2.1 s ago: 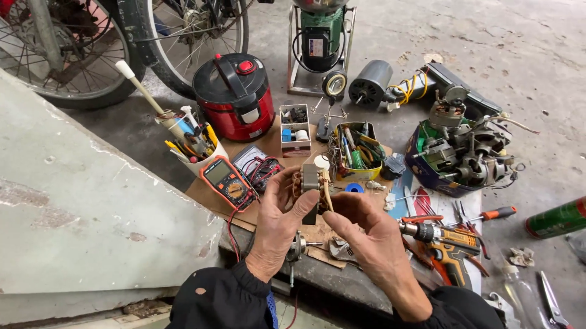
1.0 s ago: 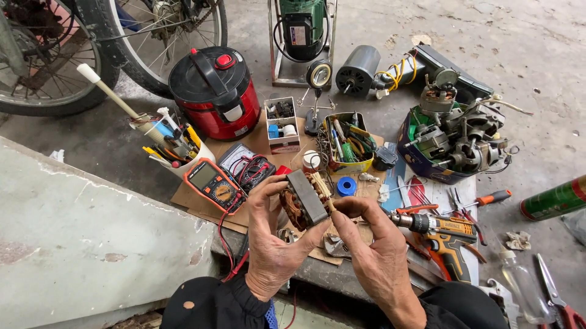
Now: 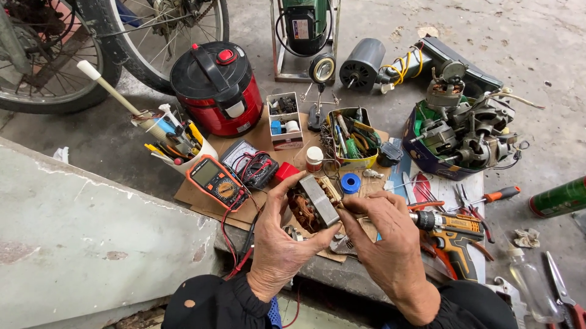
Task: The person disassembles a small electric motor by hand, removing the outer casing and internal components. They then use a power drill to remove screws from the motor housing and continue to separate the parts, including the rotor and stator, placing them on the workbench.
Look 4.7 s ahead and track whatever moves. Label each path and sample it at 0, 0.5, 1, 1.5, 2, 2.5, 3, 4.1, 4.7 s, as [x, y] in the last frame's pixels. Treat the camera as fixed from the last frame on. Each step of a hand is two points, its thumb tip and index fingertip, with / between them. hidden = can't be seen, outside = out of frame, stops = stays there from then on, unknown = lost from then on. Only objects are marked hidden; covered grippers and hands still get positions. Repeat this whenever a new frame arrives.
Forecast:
left hand: [338, 228]/[304, 176] [339, 228]/[308, 177] [340, 228]/[309, 179] [339, 228]/[309, 179] [339, 227]/[306, 179] [334, 224]/[299, 178] [337, 225]/[299, 178] [341, 235]/[310, 185] [337, 234]/[316, 188]
right hand: [338, 216]/[345, 198] [342, 214]/[347, 202] [340, 213]/[349, 201] [345, 214]/[349, 207] [346, 217]/[343, 204] [345, 219]/[342, 210] [344, 216]/[338, 210] [346, 220]/[345, 213] [343, 216]/[343, 209]

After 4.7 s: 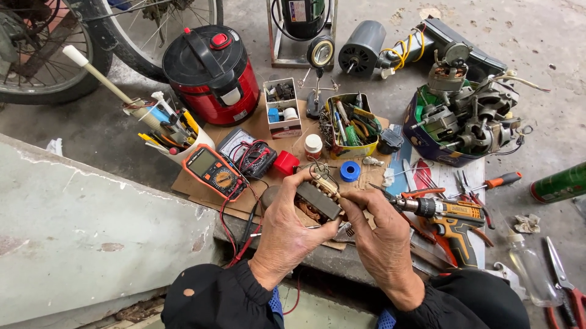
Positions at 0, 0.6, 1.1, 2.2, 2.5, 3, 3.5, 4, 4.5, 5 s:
motor stator with copper windings: [319, 201] [318, 203] [308, 196] [310, 199] [312, 197] [313, 190] [290, 176] [268, 183] [291, 200] [311, 212]
left hand: [336, 222]/[315, 176] [334, 223]/[316, 179] [333, 214]/[303, 172] [331, 217]/[304, 175] [331, 215]/[305, 173] [335, 209]/[307, 165] [253, 165]/[290, 150] [237, 166]/[284, 162] [267, 167]/[307, 173] [291, 176]/[329, 190]
right hand: [342, 204]/[342, 197] [340, 204]/[342, 201] [360, 194]/[337, 189] [343, 210]/[334, 212] [345, 208]/[335, 210] [362, 191]/[343, 210] [361, 183]/[342, 184] [339, 185]/[329, 182] [347, 184]/[342, 153] [355, 182]/[347, 169]

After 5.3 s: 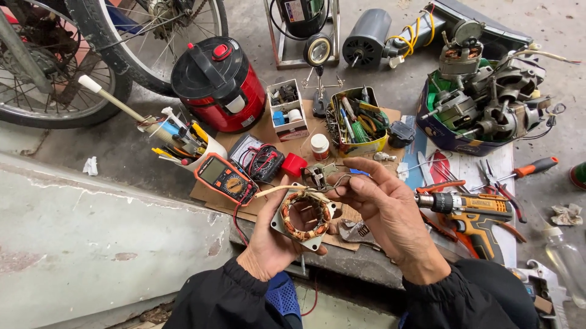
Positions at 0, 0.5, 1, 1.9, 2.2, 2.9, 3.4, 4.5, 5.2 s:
motor stator with copper windings: [305, 216] [304, 215] [306, 213] [301, 207] [295, 201] [297, 196] [295, 197] stops
left hand: [285, 181]/[323, 193] [285, 181]/[317, 189] [287, 181]/[317, 188] [280, 180]/[305, 178] [271, 178]/[304, 179] [274, 173]/[302, 178] [272, 173]/[298, 180] [277, 173]/[293, 184] [276, 172]/[292, 182]
right hand: [355, 178]/[346, 163] [359, 182]/[351, 160] [361, 182]/[354, 160] [374, 176]/[360, 160] [372, 178]/[363, 168] [306, 217]/[302, 214] [312, 208]/[301, 211] [313, 202]/[306, 202] [311, 203]/[305, 203]

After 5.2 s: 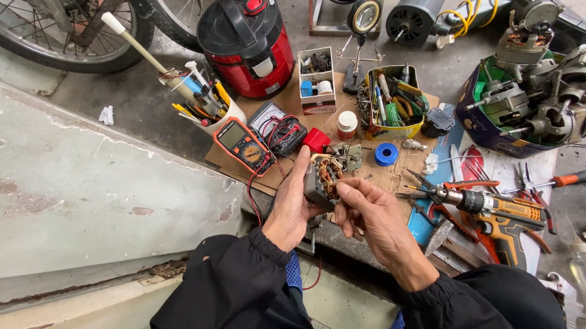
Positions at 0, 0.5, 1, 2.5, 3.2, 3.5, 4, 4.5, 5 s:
motor stator with copper windings: [323, 181] [324, 180] [324, 181] [316, 186] [274, 162] [334, 226] [371, 244] [382, 245] [382, 246]
left hand: [308, 147]/[319, 160] [303, 150]/[328, 161] [306, 151]/[329, 163] [300, 151]/[331, 150] [242, 153]/[279, 147] [311, 212]/[337, 209] [369, 236]/[366, 234] [378, 244]/[365, 228] [288, 226]/[286, 221]
right hand: [341, 185]/[332, 184] [332, 197]/[329, 191] [331, 193]/[328, 198] [364, 199]/[349, 186] [416, 184]/[416, 161] [450, 199]/[445, 179] [393, 277]/[395, 257] [386, 279]/[391, 256] [333, 284]/[334, 264]

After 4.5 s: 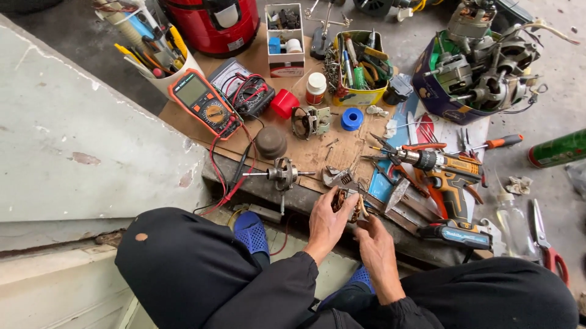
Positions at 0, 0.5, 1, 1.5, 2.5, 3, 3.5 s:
left hand: [352, 197]/[336, 187] [260, 186]/[256, 183] [270, 172]/[273, 174] [273, 174]/[276, 175] [286, 174]/[280, 171] [291, 176]/[281, 173] [291, 175]/[282, 172]
right hand: [360, 229]/[361, 209] [310, 238]/[309, 220] [303, 245]/[303, 234] [301, 251]/[304, 240] [302, 253]/[304, 242] stops

